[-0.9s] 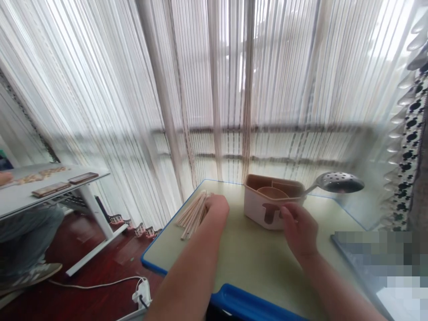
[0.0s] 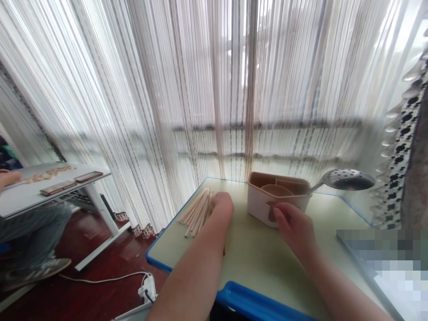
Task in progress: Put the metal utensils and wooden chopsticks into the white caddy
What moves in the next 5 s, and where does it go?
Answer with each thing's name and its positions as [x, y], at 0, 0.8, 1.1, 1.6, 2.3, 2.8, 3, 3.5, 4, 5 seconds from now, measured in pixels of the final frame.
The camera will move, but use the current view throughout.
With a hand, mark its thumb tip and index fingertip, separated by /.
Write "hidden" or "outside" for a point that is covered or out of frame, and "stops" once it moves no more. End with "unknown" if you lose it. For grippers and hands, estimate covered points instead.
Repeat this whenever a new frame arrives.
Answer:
brown wooden chopstick: hidden [233, 224] [252, 200] [255, 195] [270, 192] [289, 203] [294, 205] [311, 186] [272, 157] [312, 133]
left hand: [225, 202]/[225, 200] [231, 197]/[230, 195] [238, 180]/[237, 178] [241, 179]/[240, 172] [250, 188]/[251, 186] [257, 215]/[259, 214] [265, 222]/[266, 222] [277, 216]/[277, 213] [275, 195]/[274, 190] [294, 166]/[294, 165]
right hand: [276, 210]/[275, 210] [274, 210]/[275, 204] [267, 220]/[264, 207] [270, 213]/[266, 207] [301, 196]/[293, 192] [345, 190]/[330, 187] [336, 189]/[327, 184] [306, 189]/[301, 182] [270, 158]/[267, 154] [312, 136]/[308, 132]

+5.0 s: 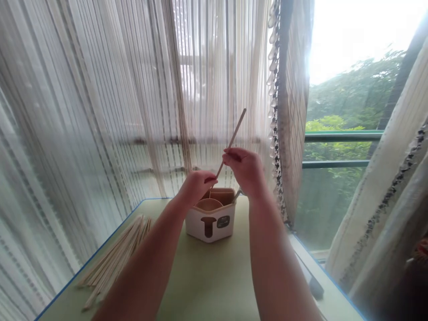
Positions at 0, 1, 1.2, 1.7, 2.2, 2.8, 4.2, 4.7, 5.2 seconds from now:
brown wooden chopstick: [227, 152] [209, 165] [207, 169] [204, 175] [206, 177] [206, 184] [192, 194] stops
brown wooden chopstick: [130, 296] [130, 296] [130, 296] [130, 296] [130, 296] [130, 296] [130, 296] [134, 280] [137, 269]
left hand: [219, 181]/[219, 180] [209, 186]/[210, 186] [207, 189]/[207, 191] [207, 194]/[206, 193] [209, 193]/[207, 193] [209, 196]/[207, 191] [139, 227]/[141, 224] [142, 225]/[145, 222] [146, 229]/[153, 222]
right hand: [224, 156]/[222, 152] [208, 167]/[207, 165] [205, 169]/[204, 169] [204, 173]/[202, 178] [206, 168]/[205, 169] [204, 170]/[203, 170] [145, 211]/[143, 213] unknown

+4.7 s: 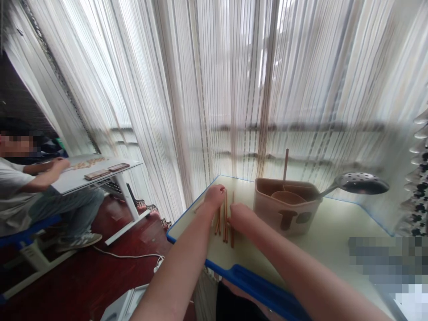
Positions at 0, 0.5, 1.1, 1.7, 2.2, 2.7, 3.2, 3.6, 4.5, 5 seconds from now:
brown wooden chopstick: [285, 175] [285, 175] [285, 175] [285, 175] [285, 175] [285, 175] [285, 175] [285, 175] [294, 176] [285, 171]
brown wooden chopstick: [235, 214] [234, 213] [254, 170] [287, 155] [327, 134] [314, 141] [308, 142] [302, 148] [295, 161] [288, 167]
left hand: [225, 190]/[225, 189] [226, 194]/[230, 191] [246, 198]/[247, 197] [276, 194]/[276, 191] [302, 168]/[304, 166] [300, 175]/[302, 174] [297, 174]/[297, 173] [295, 172]/[296, 169] [289, 167]/[286, 169] [279, 166]/[276, 165]

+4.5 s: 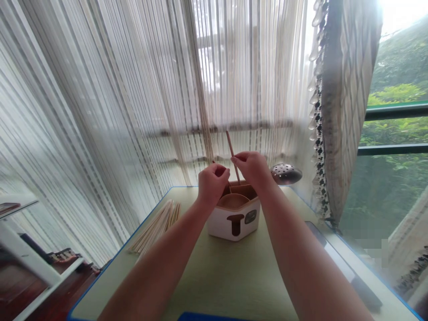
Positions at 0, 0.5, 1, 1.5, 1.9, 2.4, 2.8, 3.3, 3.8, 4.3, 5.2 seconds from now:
brown wooden chopstick: [228, 181] [224, 175] [226, 170] [230, 171] [229, 169] [229, 171] stops
brown wooden chopstick: [234, 161] [231, 168] [227, 168] [231, 170] [231, 168] [231, 170] stops
brown wooden chopstick: [169, 248] [169, 248] [169, 248] [169, 248] [169, 248] [169, 248] [169, 248] [169, 248] [169, 248] [177, 242] [176, 225]
left hand: [228, 170]/[227, 172] [221, 170]/[219, 169] [224, 165]/[223, 160] [230, 169]/[229, 164] [227, 167]/[227, 163] [222, 167]/[224, 166] [204, 153]/[201, 155] [158, 203]/[155, 204] [162, 208]/[160, 208] [162, 208]/[161, 210] [170, 209]/[171, 200]
right hand: [233, 158]/[231, 160] [233, 173]/[233, 174] [233, 179]/[231, 180] [235, 179]/[235, 179] [232, 176]/[232, 177] [234, 180]/[233, 179] [230, 168]/[231, 165] [174, 212]/[171, 211] [172, 242]/[164, 242] [177, 236]/[172, 242] [174, 215]/[167, 213]

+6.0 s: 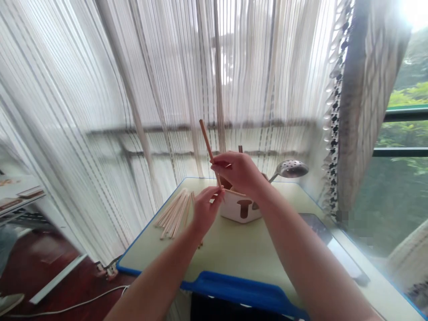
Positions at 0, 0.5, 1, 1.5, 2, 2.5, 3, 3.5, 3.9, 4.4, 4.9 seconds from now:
brown wooden chopstick: [239, 150] [239, 150] [239, 150] [239, 150] [239, 150] [239, 150] [243, 159] [241, 161] [241, 162] stops
brown wooden chopstick: [242, 150] [242, 150] [242, 150] [242, 150] [242, 150] [242, 150] [245, 159] [243, 161] [243, 162] stops
brown wooden chopstick: [212, 160] [242, 131] [251, 139] [245, 143] [249, 146] [245, 155] [242, 159] [242, 161] [242, 161] [243, 163] [246, 163]
left hand: [223, 193]/[224, 189] [243, 171]/[242, 169] [253, 164]/[254, 163] [248, 164]/[249, 164] [248, 168]/[248, 169] [247, 166]/[248, 173] [246, 169]/[244, 176] [243, 167]/[242, 168] [238, 166]/[236, 163] [240, 165]/[242, 165] [239, 163]/[242, 159]
right hand: [214, 166]/[211, 165] [247, 143]/[241, 144] [254, 142]/[251, 144] [246, 145]/[243, 147] [250, 146]/[247, 148] [246, 158]/[244, 161] [248, 160]/[243, 160] [243, 162]/[241, 162] [242, 162]/[240, 163] [241, 160]/[241, 162] [244, 158]/[242, 158]

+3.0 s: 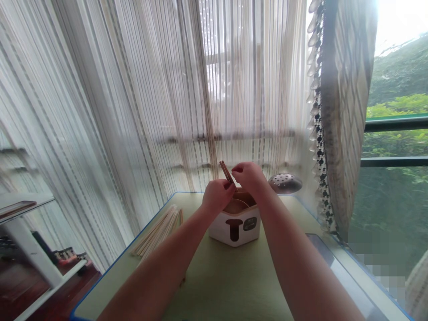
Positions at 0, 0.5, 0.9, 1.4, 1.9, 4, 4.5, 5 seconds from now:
brown wooden chopstick: hidden hidden hidden hidden hidden [182, 250] [188, 233] hidden
left hand: [234, 183]/[233, 191] [231, 182]/[230, 182] [225, 180]/[224, 176] [227, 179]/[230, 179] [227, 177]/[230, 172] [171, 201]/[171, 199] [178, 207]/[181, 206] [182, 209]/[184, 208]
right hand: [235, 174]/[231, 174] [230, 175]/[229, 175] [229, 175]/[228, 176] [228, 174]/[228, 176] [231, 172]/[229, 172] [183, 247]/[185, 244] [189, 242]/[191, 238] unknown

